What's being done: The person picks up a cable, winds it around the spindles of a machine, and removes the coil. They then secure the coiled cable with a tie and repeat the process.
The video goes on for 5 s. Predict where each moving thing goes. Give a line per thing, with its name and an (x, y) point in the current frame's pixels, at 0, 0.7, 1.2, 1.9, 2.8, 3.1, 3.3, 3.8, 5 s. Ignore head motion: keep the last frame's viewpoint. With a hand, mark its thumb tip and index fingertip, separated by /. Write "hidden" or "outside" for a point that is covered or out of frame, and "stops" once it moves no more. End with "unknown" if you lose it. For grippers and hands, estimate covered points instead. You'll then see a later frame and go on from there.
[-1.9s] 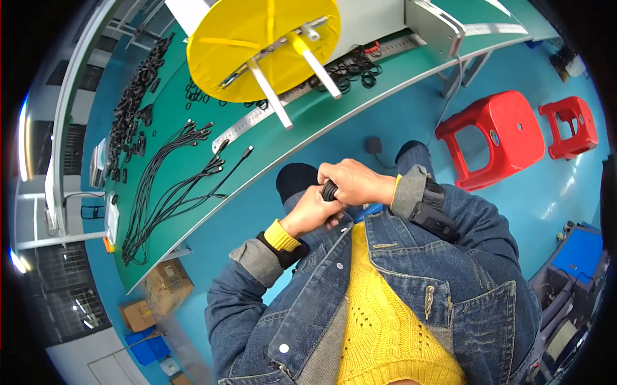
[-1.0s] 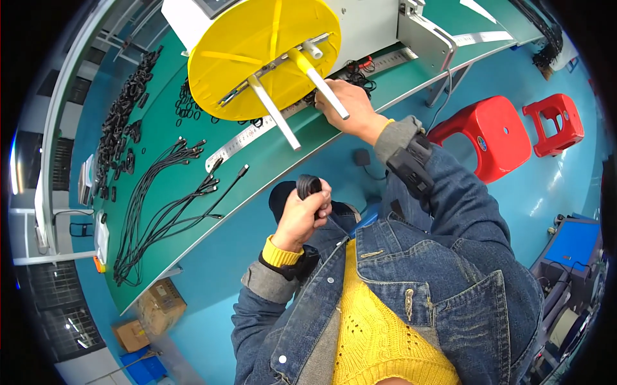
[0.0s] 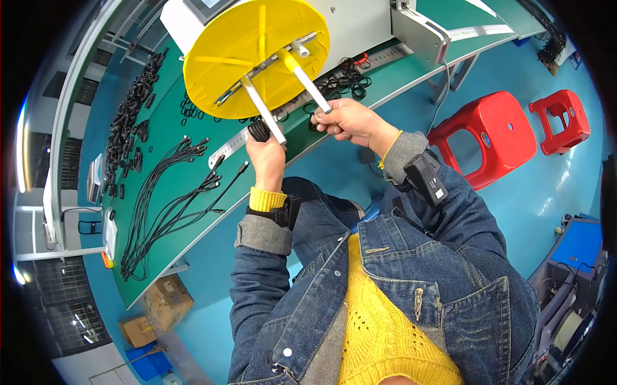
black cable: (258, 132) (260, 140) (283, 170) (319, 192) (306, 196) (161, 175) hidden hidden hidden
black cable: (189, 219) (189, 219) (189, 219) (189, 219) (189, 219) (189, 219) (189, 219) (202, 214) (252, 87)
black elastic tie: (314, 121) (317, 121) (325, 170) (329, 193) hidden hidden hidden hidden hidden
left hand: (279, 127)/(274, 121) (284, 136)/(277, 130) (306, 172)/(304, 173) (337, 210)/(337, 197) (329, 206)/(325, 200) (166, 178)/(185, 174) (177, 170)/(178, 165) (258, 185)/(255, 184) (243, 107)/(240, 101)
right hand: (314, 118)/(313, 123) (320, 123)/(318, 128) (330, 169)/(322, 174) (330, 198)/(322, 187) (291, 207)/(307, 191) (297, 204)/(313, 202) (308, 204)/(319, 200) (302, 181)/(293, 163) (327, 76)/(337, 76)

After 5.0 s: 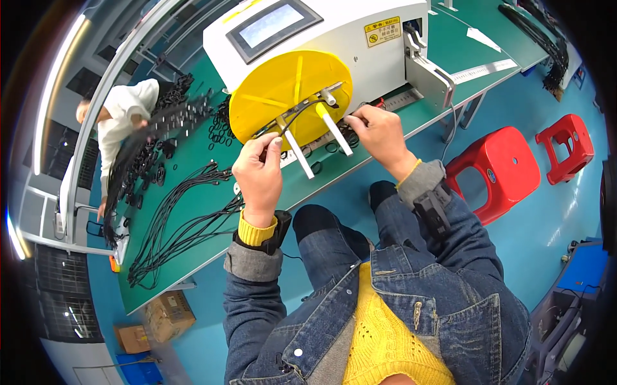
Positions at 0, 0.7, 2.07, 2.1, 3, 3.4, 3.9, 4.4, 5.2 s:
black cable: (287, 125) (302, 138) (324, 136) (326, 134) (356, 188) (352, 219) (353, 240) (339, 228) (335, 223)
left hand: (277, 141)/(275, 135) (290, 160)/(284, 145) (326, 147)/(299, 117) (327, 146)/(302, 117) (358, 200)/(343, 198) (361, 215)/(358, 204) (365, 252)/(360, 254) (347, 219)/(355, 235) (350, 237)/(348, 236)
right hand: (350, 119)/(358, 120) (369, 153)/(376, 156) (328, 143)/(333, 93) (328, 143)/(334, 94) (346, 185)/(358, 172) (351, 212)/(356, 201) (354, 230)/(353, 224) (348, 217)/(346, 215) (343, 223)/(343, 213)

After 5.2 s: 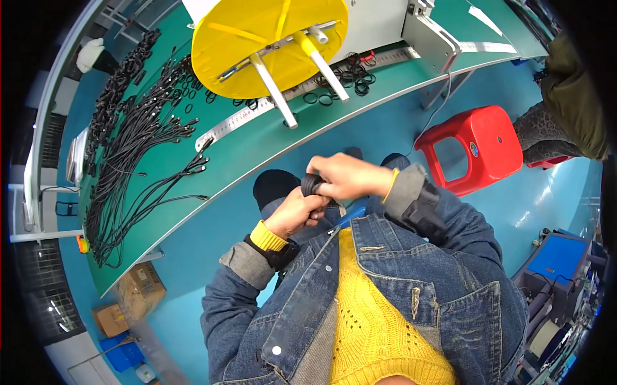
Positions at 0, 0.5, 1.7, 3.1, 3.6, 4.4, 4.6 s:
black cable: (311, 186) (285, 163) (327, 191) (312, 189) hidden hidden hidden
black elastic tie: (310, 97) (307, 141) hidden hidden hidden hidden hidden
left hand: (328, 201)/(326, 201) (311, 166)/(311, 168) (341, 202)/(340, 188) (339, 199)/(331, 190) (153, 159)/(146, 150) (169, 159)/(168, 153) (226, 161)/(228, 153)
right hand: (320, 185)/(319, 174) (313, 144)/(316, 146) (337, 213)/(313, 181) (300, 198)/(315, 185) (321, 209)/(330, 203) (338, 197)/(338, 195) (347, 160)/(343, 141)

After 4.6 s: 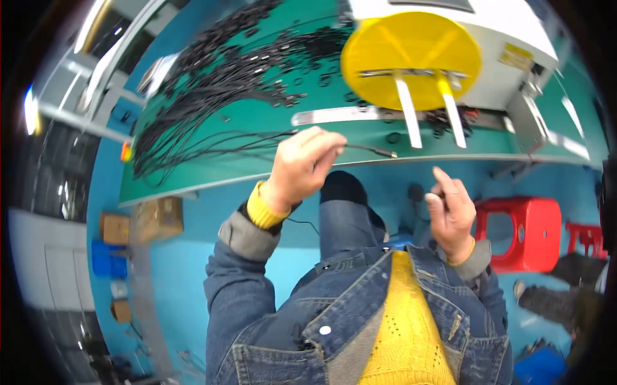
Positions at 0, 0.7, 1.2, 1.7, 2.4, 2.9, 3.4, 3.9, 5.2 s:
black cable: (275, 144) (406, 86) (396, 86) (411, 93) (421, 99) (420, 102) (422, 107) (429, 131) (400, 224)
left hand: (332, 145)/(339, 139) (392, 93)/(392, 86) (379, 93)/(380, 84) (382, 112)/(386, 95) (405, 103)/(406, 82) (394, 109)/(400, 71) (406, 115)/(415, 96) (421, 144)/(423, 123) (407, 246)/(404, 237)
right hand: (430, 193)/(434, 176) (449, 104)/(454, 100) (434, 156)/(439, 162) (431, 200)/(436, 203) (415, 126)/(427, 134) (428, 118)/(447, 83) (419, 121)/(440, 94) (425, 138)/(442, 130) (402, 224)/(409, 213)

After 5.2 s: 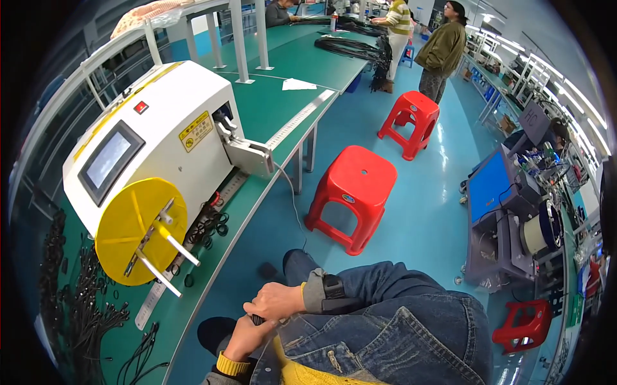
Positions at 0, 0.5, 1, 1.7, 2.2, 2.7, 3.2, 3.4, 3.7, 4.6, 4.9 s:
black cable: (257, 319) (249, 322) (242, 327) (235, 318) (246, 323) (243, 323) (236, 321) (227, 313) (203, 316) (243, 322) (232, 320)
black elastic tie: hidden hidden hidden (191, 257) (191, 257) (191, 257) (191, 257) (192, 254) (207, 301) hidden hidden
left hand: (277, 325)/(270, 321) (267, 333)/(265, 331) (257, 325)/(260, 336) (250, 315)/(253, 320) (265, 327)/(261, 324) (261, 330)/(260, 330) (251, 315)/(248, 316) (242, 309)/(241, 313) (216, 306)/(217, 307) (260, 324)/(253, 319) (253, 324)/(246, 317)
right hand: (260, 316)/(254, 306) (251, 317)/(243, 314) (250, 325)/(250, 318) (236, 312)/(233, 303) (250, 320)/(246, 313) (241, 322)/(241, 314) (216, 306)/(221, 295) (193, 261)/(197, 254) (209, 296)/(215, 297) (242, 321)/(226, 317) (227, 303)/(233, 302)

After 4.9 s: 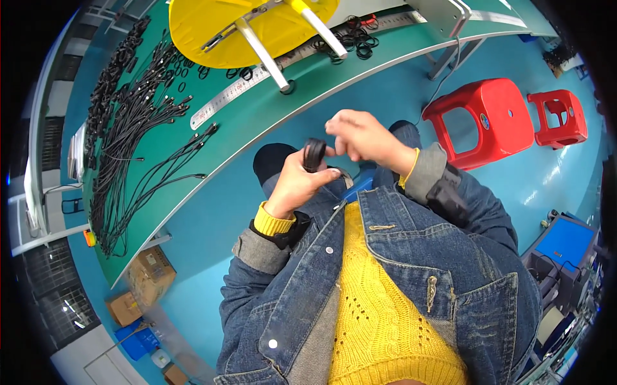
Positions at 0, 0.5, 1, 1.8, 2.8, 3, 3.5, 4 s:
black cable: (313, 156) (284, 162) (133, 129) hidden hidden hidden hidden hidden
black cable: hidden hidden hidden (179, 158) (259, 29) (257, 26) (268, 32) (279, 31)
left hand: (335, 174)/(331, 162) (294, 164)/(306, 173) (133, 134)/(154, 132) (189, 155)/(186, 151) (250, 41)/(249, 31) (246, 40)/(245, 32) (243, 68)/(239, 50) (256, 61)/(248, 31)
right hand: (325, 134)/(329, 137) (312, 129)/(318, 141) (359, 162)/(366, 169) (359, 128)/(356, 103) (315, 16)/(322, 12) (311, 24)/(325, 23) (358, 143)/(370, 144) (351, 110)/(365, 113)

